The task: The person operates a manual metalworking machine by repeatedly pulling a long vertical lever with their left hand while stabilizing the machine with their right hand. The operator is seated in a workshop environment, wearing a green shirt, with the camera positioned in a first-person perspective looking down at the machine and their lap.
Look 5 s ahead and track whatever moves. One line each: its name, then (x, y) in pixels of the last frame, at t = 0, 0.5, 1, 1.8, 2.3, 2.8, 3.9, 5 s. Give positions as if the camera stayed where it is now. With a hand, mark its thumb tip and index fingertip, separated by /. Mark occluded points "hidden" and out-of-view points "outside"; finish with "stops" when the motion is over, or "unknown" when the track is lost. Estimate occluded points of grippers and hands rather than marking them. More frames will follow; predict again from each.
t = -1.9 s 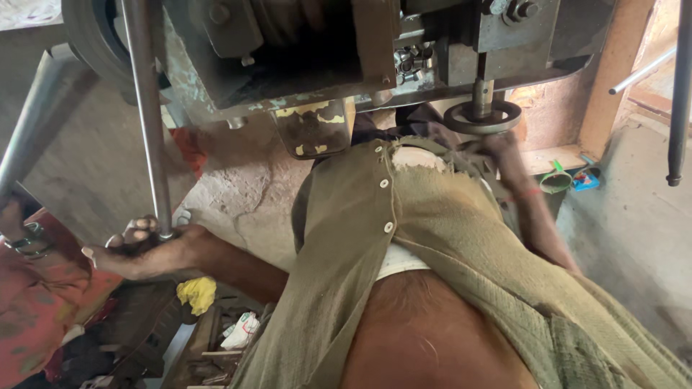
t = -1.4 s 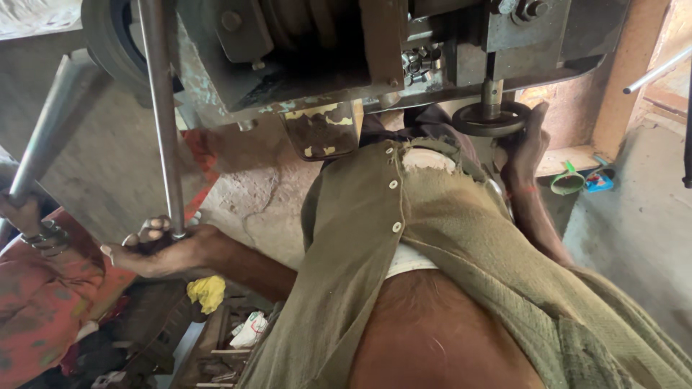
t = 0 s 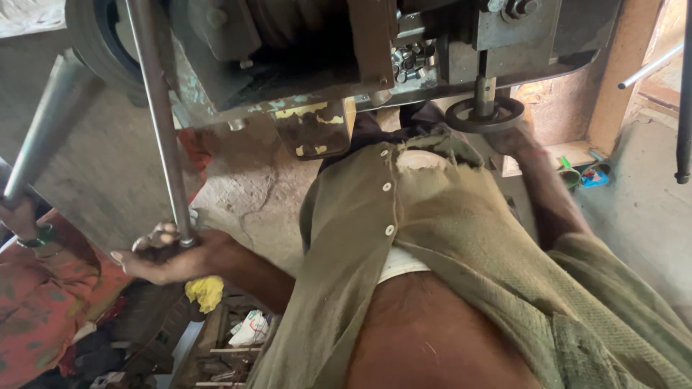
left hand: (118, 264)/(133, 247) (105, 262)/(121, 248) (107, 263)/(117, 247) (105, 260)/(126, 249) (118, 264)/(126, 246) (102, 260)/(120, 246) (104, 254)/(126, 244) (103, 255)/(126, 243)
right hand: (464, 123)/(460, 121) (495, 124)/(490, 113) (556, 98)/(503, 102) (478, 119)/(470, 124) (474, 123)/(466, 118) (486, 120)/(483, 110) (487, 116)/(471, 119) (500, 124)/(492, 117)

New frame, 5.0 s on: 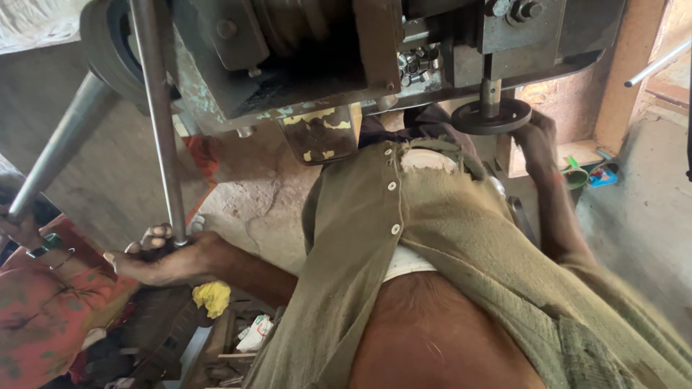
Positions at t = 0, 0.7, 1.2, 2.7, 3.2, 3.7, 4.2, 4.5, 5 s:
left hand: (109, 262)/(130, 249) (114, 267)/(115, 251) (115, 264)/(113, 249) (149, 250)/(116, 254) (119, 274)/(124, 253) (108, 266)/(120, 249) (113, 268)/(122, 247) (113, 271)/(116, 249) (112, 270)/(126, 250)
right hand: (501, 126)/(493, 119) (558, 99)/(504, 105) (477, 126)/(465, 125) (547, 108)/(502, 109) (547, 107)/(501, 107) (498, 137)/(488, 135) (460, 128)/(458, 126) (494, 119)/(488, 121) (555, 101)/(500, 106)

